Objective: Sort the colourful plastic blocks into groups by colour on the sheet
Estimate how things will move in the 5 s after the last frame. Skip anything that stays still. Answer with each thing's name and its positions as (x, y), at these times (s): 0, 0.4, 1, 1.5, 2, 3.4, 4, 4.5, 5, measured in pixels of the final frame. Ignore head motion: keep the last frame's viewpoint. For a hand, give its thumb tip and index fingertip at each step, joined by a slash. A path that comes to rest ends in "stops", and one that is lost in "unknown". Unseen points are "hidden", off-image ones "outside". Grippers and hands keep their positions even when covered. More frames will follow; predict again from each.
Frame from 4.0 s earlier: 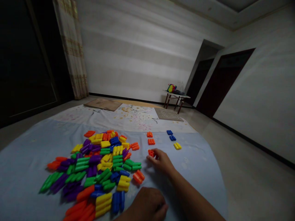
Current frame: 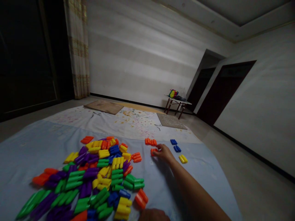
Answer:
orange plastic block: (136, 158) (136, 158) (142, 161) (159, 149) (157, 150) hidden (158, 150) stops
small yellow plastic block: (126, 156) (126, 156) (126, 156) (126, 156) (126, 156) (145, 152) (155, 163) (188, 153) (188, 158)
right hand: (154, 151)/(156, 147) (151, 150)/(151, 146) (139, 166)/(142, 156) (157, 152)/(160, 148) (159, 151)/(160, 149) (149, 157)/(148, 152) (157, 169)/(157, 161) (188, 157)/(189, 153) (192, 160)/(190, 158)

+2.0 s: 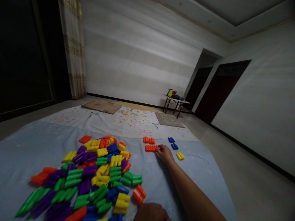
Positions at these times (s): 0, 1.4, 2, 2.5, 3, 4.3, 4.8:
small yellow plastic block: (124, 154) (143, 149) (152, 160) (185, 150) (185, 155) stops
green plastic block: (127, 178) (127, 178) (127, 178) (127, 178) (127, 178) (143, 161) (150, 164)
right hand: (157, 149)/(158, 147) (146, 154)/(145, 150) (155, 166)/(154, 159) (185, 154)/(186, 151) (188, 156)/(187, 155) (145, 170)/(141, 159) (155, 161)/(154, 157)

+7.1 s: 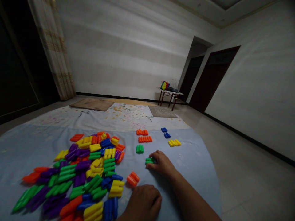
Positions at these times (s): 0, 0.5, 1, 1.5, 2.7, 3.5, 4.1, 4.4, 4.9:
green plastic block: (150, 161) (147, 163) (143, 161) stops
orange plastic block: (133, 179) (133, 179) (133, 179) (133, 179) (132, 178) (156, 157) (157, 158) (157, 157) (139, 135)
left hand: (158, 200)/(159, 203) (158, 199)/(159, 203) (158, 200)/(159, 204) (158, 201)/(159, 204) (159, 217)/(158, 219) (155, 199)/(155, 204) (157, 163)/(155, 158) (159, 160)/(154, 156) (139, 138)/(137, 133)
right hand: (149, 166)/(149, 158) (147, 170)/(147, 158) (145, 166)/(144, 159) (146, 167)/(145, 161) (129, 184)/(126, 175) (158, 156)/(158, 159) (164, 149)/(164, 156) stops

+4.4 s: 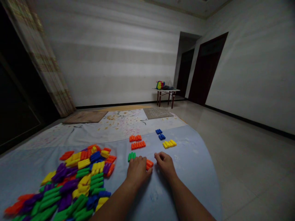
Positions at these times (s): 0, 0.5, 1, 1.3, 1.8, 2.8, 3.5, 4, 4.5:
orange plastic block: (149, 164) (129, 143) (126, 140) stops
yellow plastic block: (98, 168) (98, 168) hidden hidden hidden (118, 167) (123, 180) (140, 163) (162, 145)
left hand: (151, 167)/(147, 163) (130, 146)/(128, 141) (127, 141)/(127, 137) (126, 142)/(126, 135) (105, 156)/(104, 158) (120, 169)/(118, 165) (123, 187)/(125, 172) (140, 169)/(140, 160) (163, 149)/(161, 142)
right hand: (156, 154)/(157, 161) (156, 153)/(157, 161) (154, 154)/(156, 162) (154, 154)/(156, 162) (154, 156)/(156, 163) (154, 156)/(156, 163) (155, 154)/(156, 161) (153, 157)/(153, 163) (161, 170)/(159, 169)

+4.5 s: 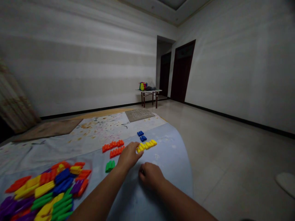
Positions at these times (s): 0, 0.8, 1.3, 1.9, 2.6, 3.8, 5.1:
yellow plastic block: (141, 148) (155, 154) stops
green plastic block: (62, 204) (62, 204) (62, 204) (62, 204) (62, 204) (94, 187) (108, 183)
left hand: (142, 152)/(140, 146) (146, 151)/(145, 147) outside outside outside (92, 188)/(92, 180) (107, 190)/(110, 178)
right hand: (141, 174)/(139, 174) (144, 175)/(141, 175) (144, 177)/(142, 178) (146, 181)/(144, 181) (144, 179)/(143, 179) (132, 168)/(131, 170) (132, 165)/(131, 168)

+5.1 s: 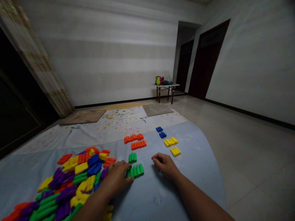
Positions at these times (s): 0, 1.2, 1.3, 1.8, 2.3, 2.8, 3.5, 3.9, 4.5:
yellow plastic block: (103, 157) (105, 155) (106, 153) (110, 174) (120, 181) (116, 181) (113, 185) (145, 185) (148, 183)
left hand: (131, 178)/(133, 168) (108, 154)/(106, 151) (109, 152)/(107, 147) (111, 177)/(114, 163) (121, 186)/(128, 165) (118, 186)/(123, 171) (109, 190)/(113, 176) (145, 194)/(143, 177) (144, 193)/(142, 188)
right hand: (154, 160)/(152, 161) (154, 159)/(153, 161) (154, 160)/(153, 161) (154, 161)/(153, 162) (154, 160)/(153, 161) (154, 160)/(153, 161) (154, 160)/(153, 161) (156, 158)/(154, 159) (149, 183)/(147, 178)

